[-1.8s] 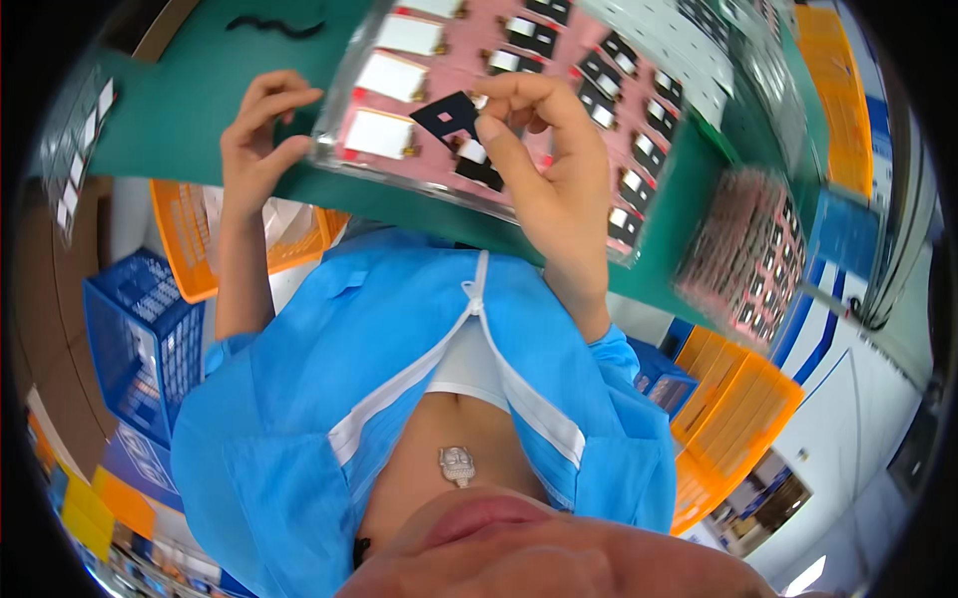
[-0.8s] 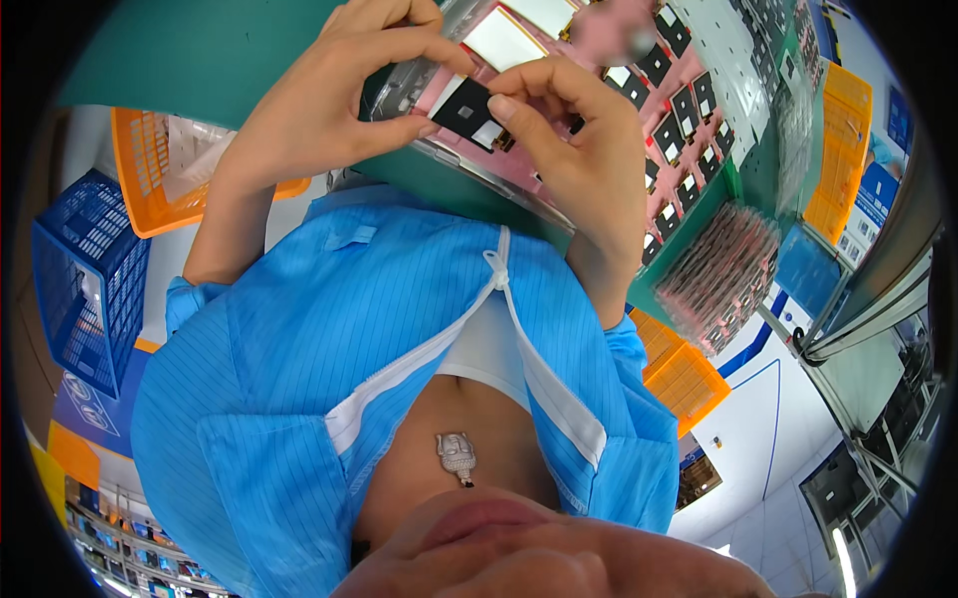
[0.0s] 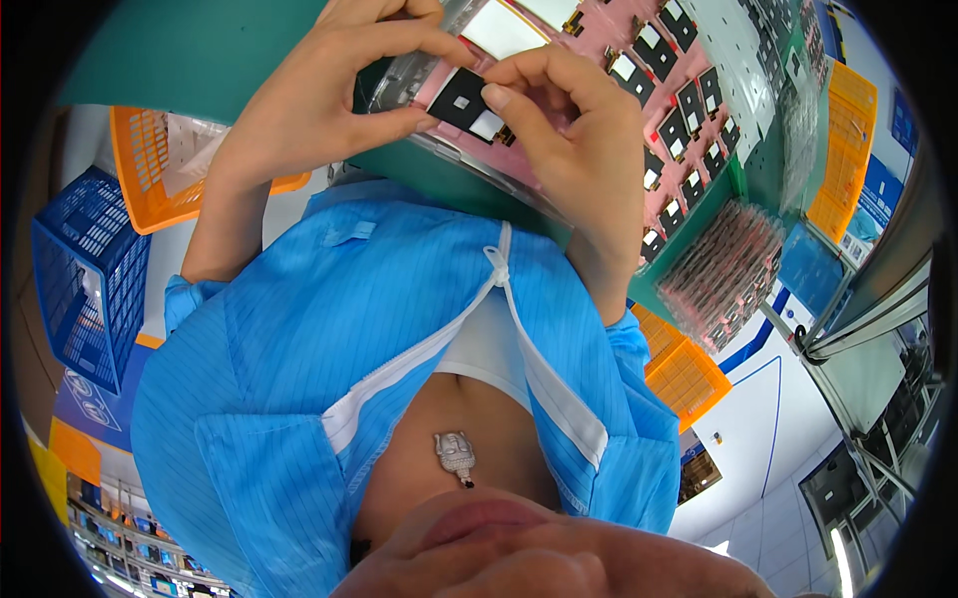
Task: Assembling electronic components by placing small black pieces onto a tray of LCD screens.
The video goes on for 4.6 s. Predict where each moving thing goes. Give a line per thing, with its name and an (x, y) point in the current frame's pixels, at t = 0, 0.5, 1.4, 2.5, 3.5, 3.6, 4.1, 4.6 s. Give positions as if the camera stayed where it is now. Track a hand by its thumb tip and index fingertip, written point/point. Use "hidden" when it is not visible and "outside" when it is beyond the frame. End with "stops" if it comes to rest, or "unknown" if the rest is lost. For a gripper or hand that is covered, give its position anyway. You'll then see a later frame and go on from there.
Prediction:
black adhesive film piece: hidden hidden hidden hidden (634, 57) (592, 60) (547, 28) (501, 32)
right hand: (485, 96)/(490, 81) (480, 98)/(484, 81) outside unknown

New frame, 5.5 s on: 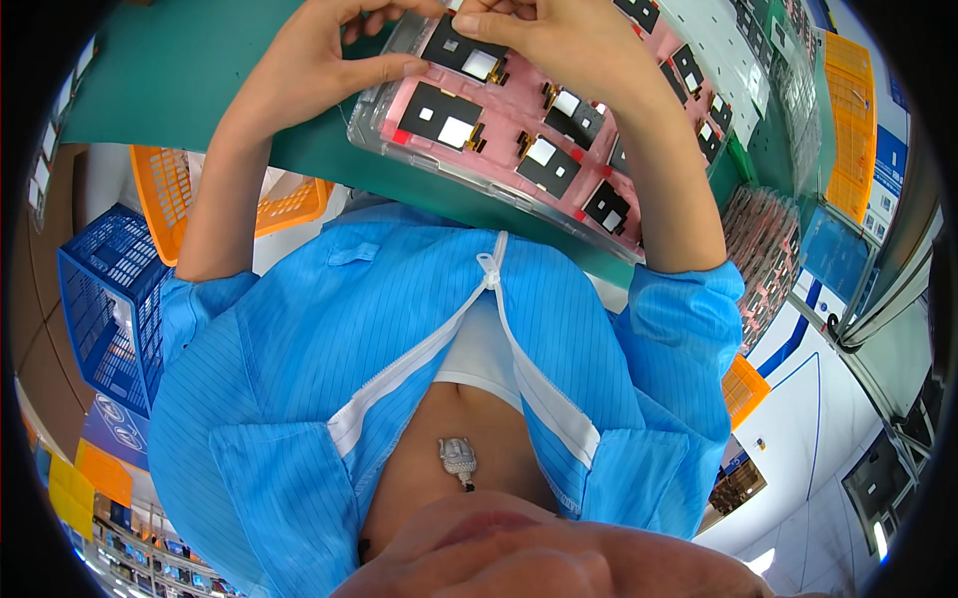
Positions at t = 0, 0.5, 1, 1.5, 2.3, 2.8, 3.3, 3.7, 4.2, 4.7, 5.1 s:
left hand: (416, 72)/(433, 18) (416, 72)/(430, 19) (416, 69)/(430, 15) (436, 75)/(459, 21) outside outside outside outside outside outside outside
right hand: (457, 30)/(475, 41) (456, 32)/(472, 40) (456, 27)/(474, 31) (446, 40)/(468, 27) outside outside outside outside outside outside outside

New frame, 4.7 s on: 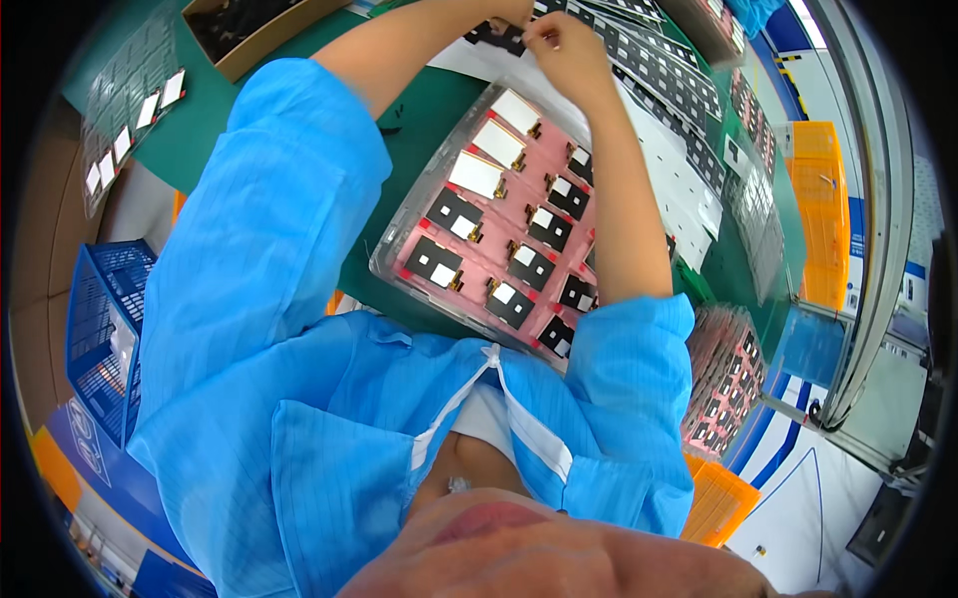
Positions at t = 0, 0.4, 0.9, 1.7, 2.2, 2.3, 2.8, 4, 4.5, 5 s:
black adhesive film piece: (524, 33) (585, 117) (499, 175) (468, 175) (464, 178) stops
left hand: (509, 43)/(499, 36) (479, 42)/(472, 36) (418, 171)/(436, 142) (428, 186)/(450, 144) (426, 189)/(448, 150) (426, 188)/(449, 150) (426, 188)/(449, 149) (430, 185)/(452, 149) (439, 188)/(457, 152) (416, 146)/(438, 126)
right hand: (525, 36)/(528, 35) (576, 128)/(588, 95) (518, 172)/(515, 133) (475, 159)/(482, 166) (471, 160)/(479, 168) unknown

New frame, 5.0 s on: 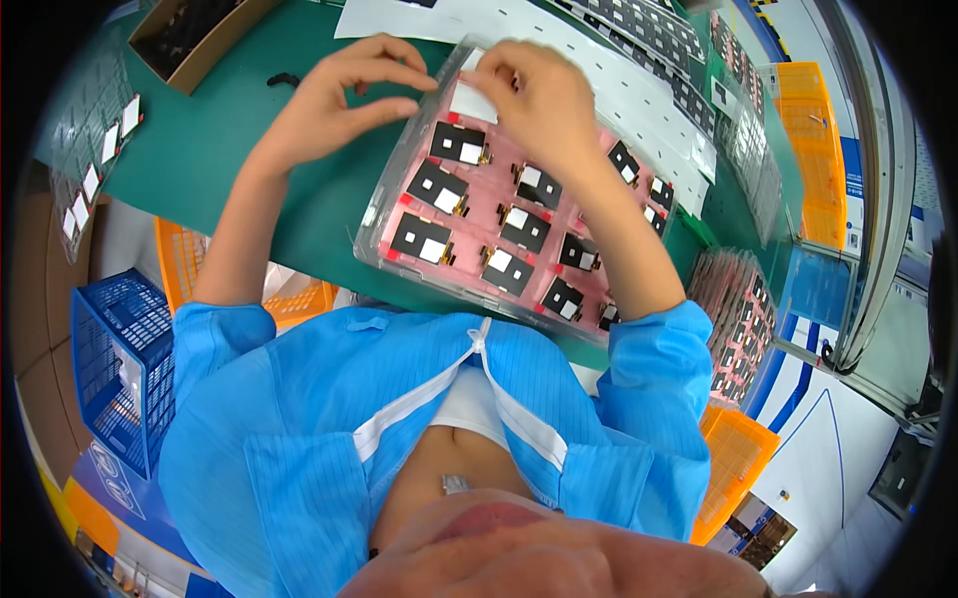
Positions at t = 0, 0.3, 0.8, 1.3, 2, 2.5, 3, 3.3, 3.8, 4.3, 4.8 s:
black adhesive film piece: hidden outside outside outside (520, 95) (493, 97) (481, 103) (480, 105) (480, 106) (474, 107) (472, 103)
left hand: (409, 112)/(430, 90) outside (435, 9)/outside (455, 6)/outside (443, 98)/(458, 69) (442, 119)/(459, 81) (440, 121)/(453, 83) (440, 121)/(454, 83) (439, 120)/(455, 83) (441, 119)/(457, 84) (441, 113)/(468, 81)
right hand: (464, 81)/(480, 79) outside outside outside (526, 87)/(513, 41) (498, 84)/(504, 80) (479, 89)/(486, 91) (478, 91)/(483, 93) (479, 92)/(484, 93) (479, 98)/(488, 90) (469, 94)/(487, 92)

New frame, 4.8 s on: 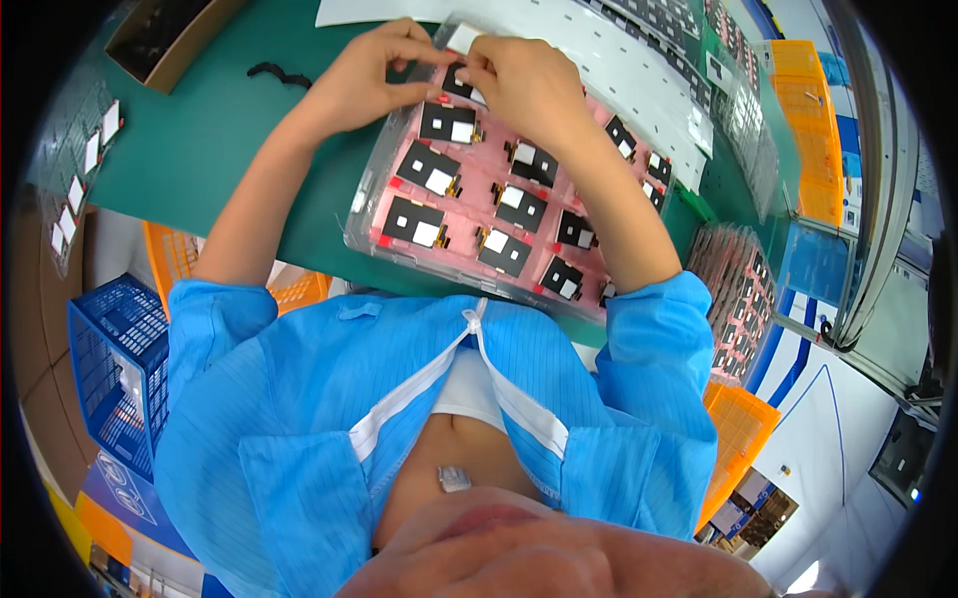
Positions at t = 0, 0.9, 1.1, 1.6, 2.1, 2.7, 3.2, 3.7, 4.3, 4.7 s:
black adhesive film piece: hidden outside outside (532, 28) (492, 37) (480, 39) (478, 47) stops
left hand: (429, 93)/(456, 60) outside outside outside (426, 55)/(445, 20) (433, 59)/(444, 26) (442, 64)/(457, 29) stops
right hand: (458, 73)/(476, 71) (415, 1)/outside outside (536, 40)/(537, 12) (503, 42)/(501, 15) (477, 26)/(478, 28) (471, 34)/(472, 39) stops

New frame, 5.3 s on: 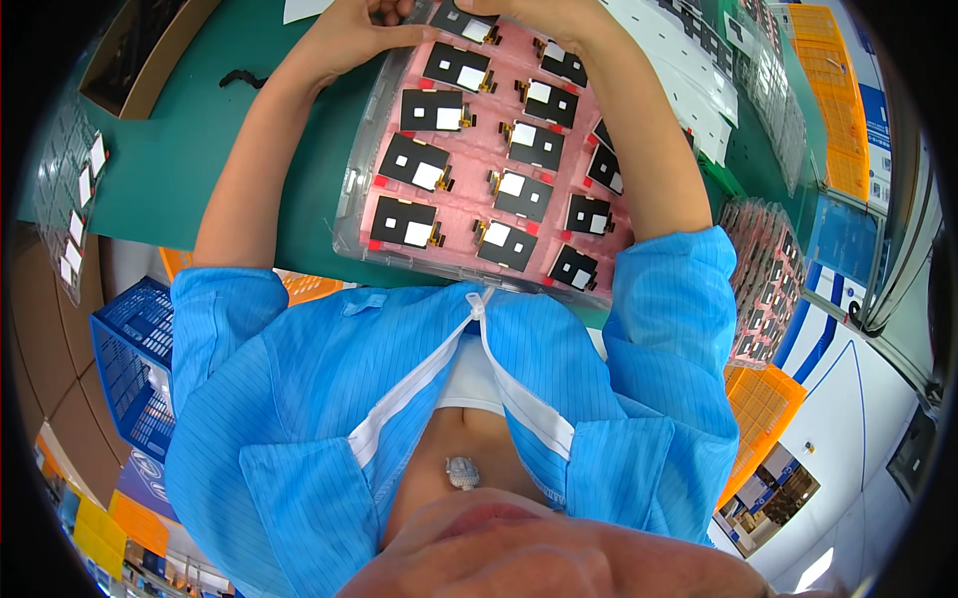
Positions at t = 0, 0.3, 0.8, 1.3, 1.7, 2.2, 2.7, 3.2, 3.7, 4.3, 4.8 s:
black adhesive film piece: (403, 221) (403, 221) (403, 221) (403, 221) (403, 221) (403, 221) (403, 221) (403, 221) (403, 221) (394, 201) (712, 219)
black adhesive film piece: (413, 163) (413, 163) (413, 163) (413, 163) (413, 163) (413, 163) (413, 163) (413, 163) (413, 163) (404, 136) hidden
black adhesive film piece: (431, 111) (431, 111) (431, 111) (431, 111) (431, 111) (431, 111) (431, 111) (431, 111) (431, 111) (426, 78) hidden
black adhesive film piece: (457, 67) (457, 67) (457, 67) (457, 67) (457, 67) (457, 67) (457, 67) (457, 67) (457, 67) (455, 28) hidden
black adhesive film piece: (463, 21) (460, 23) (466, 19) (465, 17) (465, 17) (465, 17) (465, 17) (465, 17) (465, 17) outside hidden
clear tray of LCD screens with pink liner: (569, 157) (569, 157) (569, 157) (569, 157) (569, 157) (569, 157) (569, 157) (569, 157) (569, 157) (573, 138) (697, 192)
left hand: (429, 41)/(443, 8) (431, 41)/(445, 7) (426, 35)/(444, 1) (387, 15)/(387, 6) (372, 35)/(348, 35) (351, 24)/(325, 25) (354, 30)/(333, 33) (356, 37)/(334, 42) (352, 35)/(327, 41) (341, 14)/(311, 21) outside
right hand: (453, 6)/(459, 14) (454, 9)/(463, 12) (449, 13)/(471, 2) (726, 74)/(713, 69) (660, 201)/(657, 199) (657, 200)/(659, 206) (662, 206)/(665, 218) (661, 207)/(663, 221) (663, 207)/(662, 218) (686, 210)/(682, 223) (795, 229)/(791, 238)

